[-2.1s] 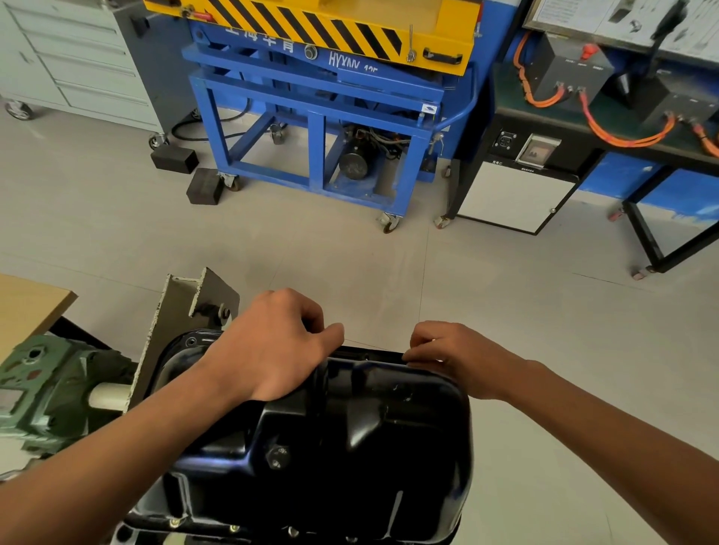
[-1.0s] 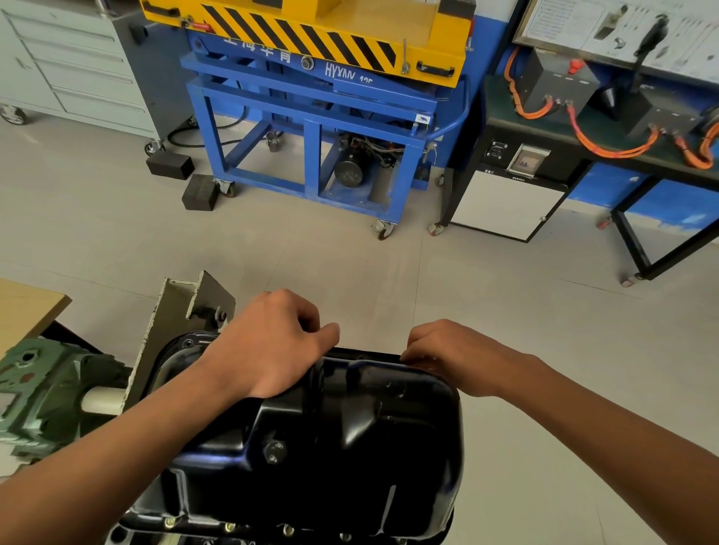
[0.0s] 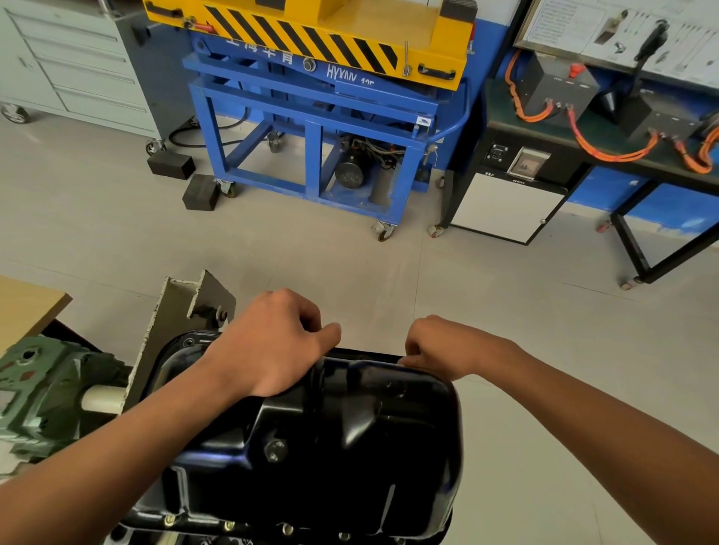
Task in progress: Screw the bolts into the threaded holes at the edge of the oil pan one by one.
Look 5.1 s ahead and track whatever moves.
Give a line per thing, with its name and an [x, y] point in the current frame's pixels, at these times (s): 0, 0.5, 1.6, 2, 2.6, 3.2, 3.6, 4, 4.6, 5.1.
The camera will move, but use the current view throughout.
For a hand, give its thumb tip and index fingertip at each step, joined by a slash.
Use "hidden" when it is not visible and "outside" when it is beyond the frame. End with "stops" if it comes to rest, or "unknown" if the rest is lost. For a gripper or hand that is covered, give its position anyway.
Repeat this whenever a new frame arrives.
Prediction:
right hand: [397, 357]/[434, 369] [397, 357]/[437, 365] [394, 353]/[431, 355] [397, 351]/[428, 354] [421, 347]/[421, 351] [412, 350]/[419, 355] [416, 354]/[423, 358] [426, 355]/[420, 362] [422, 354]/[421, 361] [416, 355]/[408, 361]

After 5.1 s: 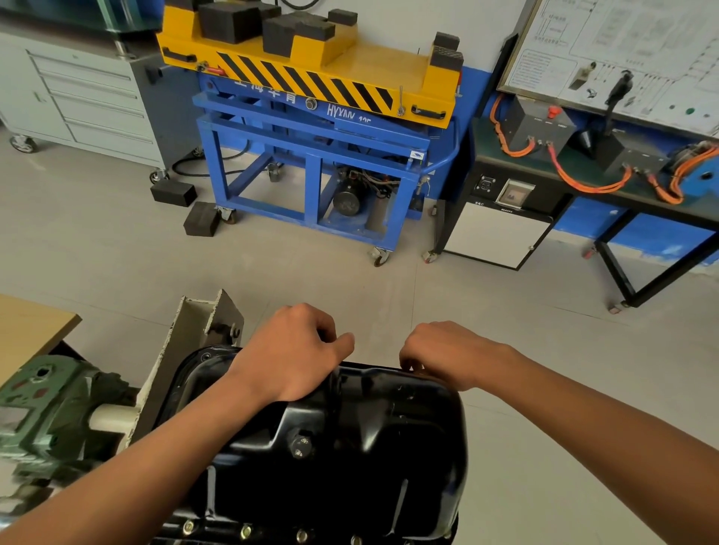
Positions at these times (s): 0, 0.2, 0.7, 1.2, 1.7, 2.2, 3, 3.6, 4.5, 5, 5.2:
left hand: [349, 332]/[334, 356] [353, 320]/[327, 350] [251, 243]/[303, 286] [228, 240]/[303, 279] [356, 322]/[342, 339] [348, 310]/[339, 331] [348, 307]/[337, 328] stops
right hand: [420, 368]/[412, 375] [394, 362]/[390, 359] [272, 319]/[278, 330] [312, 264]/[313, 270] [371, 354]/[383, 356] [354, 367]/[373, 363] [373, 363]/[380, 367] [371, 369]/[379, 373] [367, 363]/[383, 364] [360, 367]/[375, 366] [370, 365]/[377, 371]

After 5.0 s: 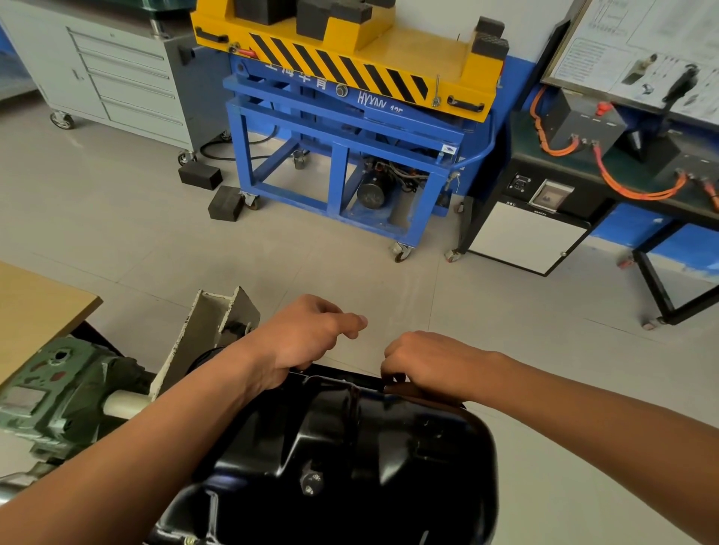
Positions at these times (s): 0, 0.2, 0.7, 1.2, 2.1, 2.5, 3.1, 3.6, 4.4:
right hand: [379, 383]/[394, 382] [390, 382]/[397, 388] [395, 379]/[408, 384] [385, 380]/[385, 380] stops

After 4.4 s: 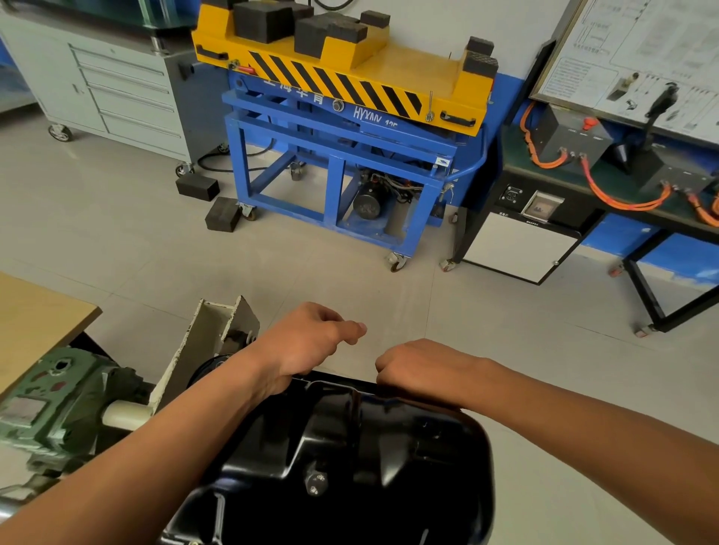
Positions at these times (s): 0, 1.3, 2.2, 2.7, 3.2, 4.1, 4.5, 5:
small metal bolt: hidden hidden [327, 295] [339, 375] hidden hidden hidden hidden
left hand: [366, 325]/[354, 343] [317, 264]/[356, 324] [282, 260]/[320, 302] [274, 266]/[299, 297] [264, 265]/[290, 294] [307, 310]/[306, 321] stops
right hand: [389, 389]/[394, 389] [306, 344]/[311, 351] [326, 301]/[325, 296] [343, 369]/[338, 367] [345, 368]/[340, 371] [346, 378]/[348, 381] [348, 379]/[351, 381] [343, 376]/[342, 378]

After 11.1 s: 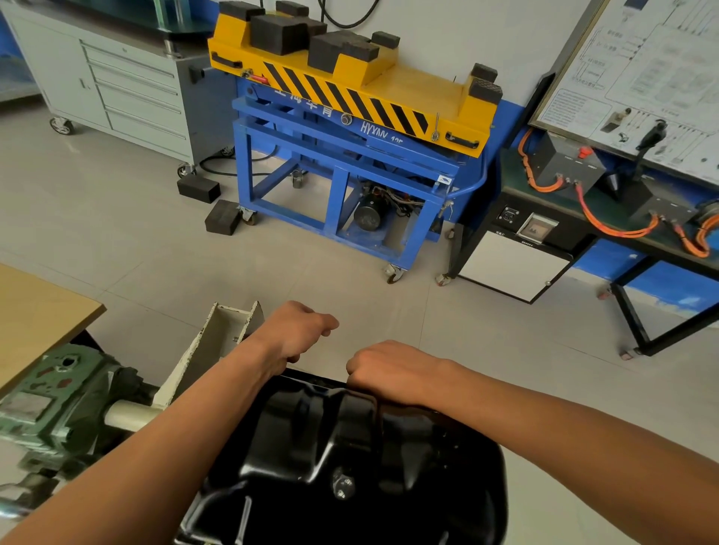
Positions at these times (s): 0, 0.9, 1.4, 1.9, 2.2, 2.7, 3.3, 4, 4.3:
left hand: [335, 323]/[327, 333] [294, 335]/[325, 327] [289, 333]/[318, 312] [300, 298]/[306, 310] [281, 304]/[277, 323] [288, 313]/[279, 331] [290, 315]/[281, 333] [289, 315]/[273, 337] [307, 384]/[308, 380]
right hand: [357, 384]/[363, 382] [348, 379]/[338, 369] [298, 335]/[297, 338] [322, 348]/[322, 347] [331, 369]/[335, 376] [320, 371]/[326, 376] [315, 380]/[328, 381] [315, 379]/[327, 378] [314, 382]/[324, 385]

